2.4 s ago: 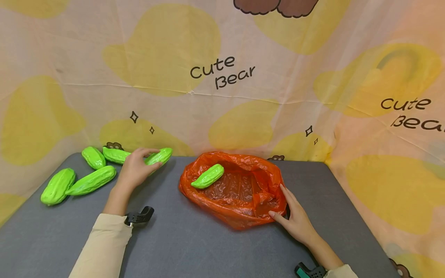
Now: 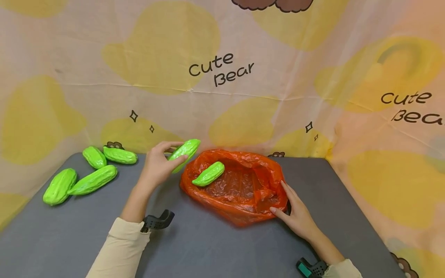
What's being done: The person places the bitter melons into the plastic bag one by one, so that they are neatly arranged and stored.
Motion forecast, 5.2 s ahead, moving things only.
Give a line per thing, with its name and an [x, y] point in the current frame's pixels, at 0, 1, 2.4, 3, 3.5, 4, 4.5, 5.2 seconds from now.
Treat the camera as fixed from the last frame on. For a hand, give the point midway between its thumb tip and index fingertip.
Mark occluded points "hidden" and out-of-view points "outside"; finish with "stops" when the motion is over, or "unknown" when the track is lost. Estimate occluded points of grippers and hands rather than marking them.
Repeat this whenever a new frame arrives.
short green bitter melon: [184, 154] [204, 154] [215, 164] [217, 168] [221, 170] [221, 174] [223, 177] [224, 181]
left hand: [183, 150] [204, 148] [215, 161] [218, 164] [221, 166] [223, 171] [225, 174] [225, 178]

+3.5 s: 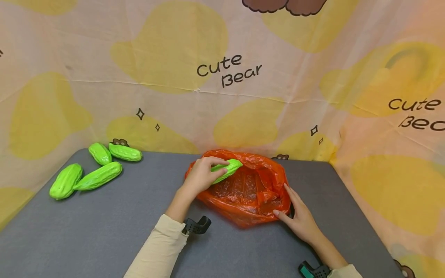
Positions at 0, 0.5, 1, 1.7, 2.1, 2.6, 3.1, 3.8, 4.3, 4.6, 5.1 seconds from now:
short green bitter melon: [226, 170] [226, 174] [227, 177] [228, 181] [229, 182] [229, 180] [229, 180] [229, 180] [228, 181] stops
left hand: [226, 167] [228, 171] [229, 174] [229, 178] [230, 181] [230, 182] [229, 181] [229, 181] [229, 179] [228, 176] [223, 172]

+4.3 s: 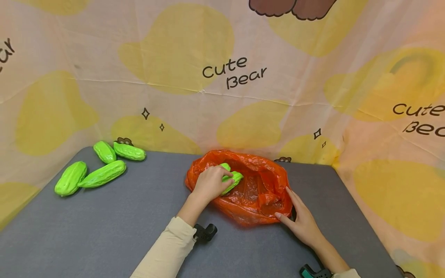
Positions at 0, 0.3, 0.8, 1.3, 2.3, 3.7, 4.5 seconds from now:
left hand: [231, 180] [231, 177] [226, 173] [224, 169] [198, 179] [142, 162] [127, 164]

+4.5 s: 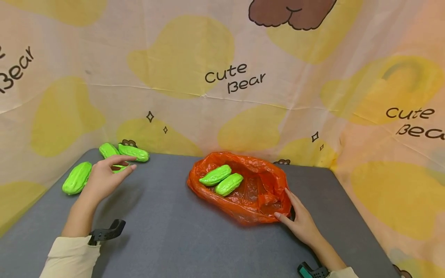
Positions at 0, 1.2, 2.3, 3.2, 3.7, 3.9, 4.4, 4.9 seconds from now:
long green bitter melon: [108, 173] [108, 173] [110, 173] [114, 177] [115, 179] [115, 179] [117, 181] [117, 183]
left hand: [132, 163] [122, 166] [119, 169] [117, 172] [117, 172] [119, 173] [123, 173] [125, 175]

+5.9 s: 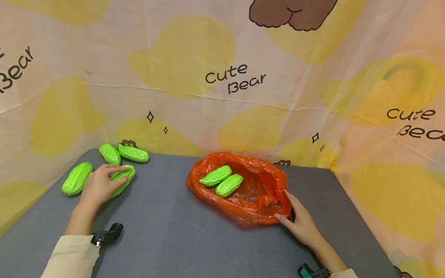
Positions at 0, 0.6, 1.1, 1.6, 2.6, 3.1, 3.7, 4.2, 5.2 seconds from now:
long green bitter melon: [120, 181] [123, 178] [128, 173] [134, 169] [172, 152] [190, 152] [205, 160] [217, 166] [235, 179]
left hand: [125, 174] [127, 171] [132, 167] [138, 162] [176, 145] [193, 144] unknown

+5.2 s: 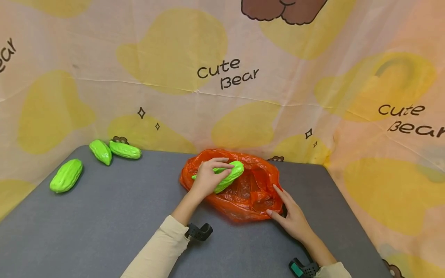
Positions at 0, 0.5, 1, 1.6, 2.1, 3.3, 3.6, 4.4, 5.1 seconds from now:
long green bitter melon: [227, 175] [232, 180] [230, 184] [230, 183] [231, 190] [229, 189] [229, 187] stops
left hand: [230, 169] [234, 177] [236, 181] [236, 183] [239, 186] [234, 189] [235, 191] [236, 187] [235, 186]

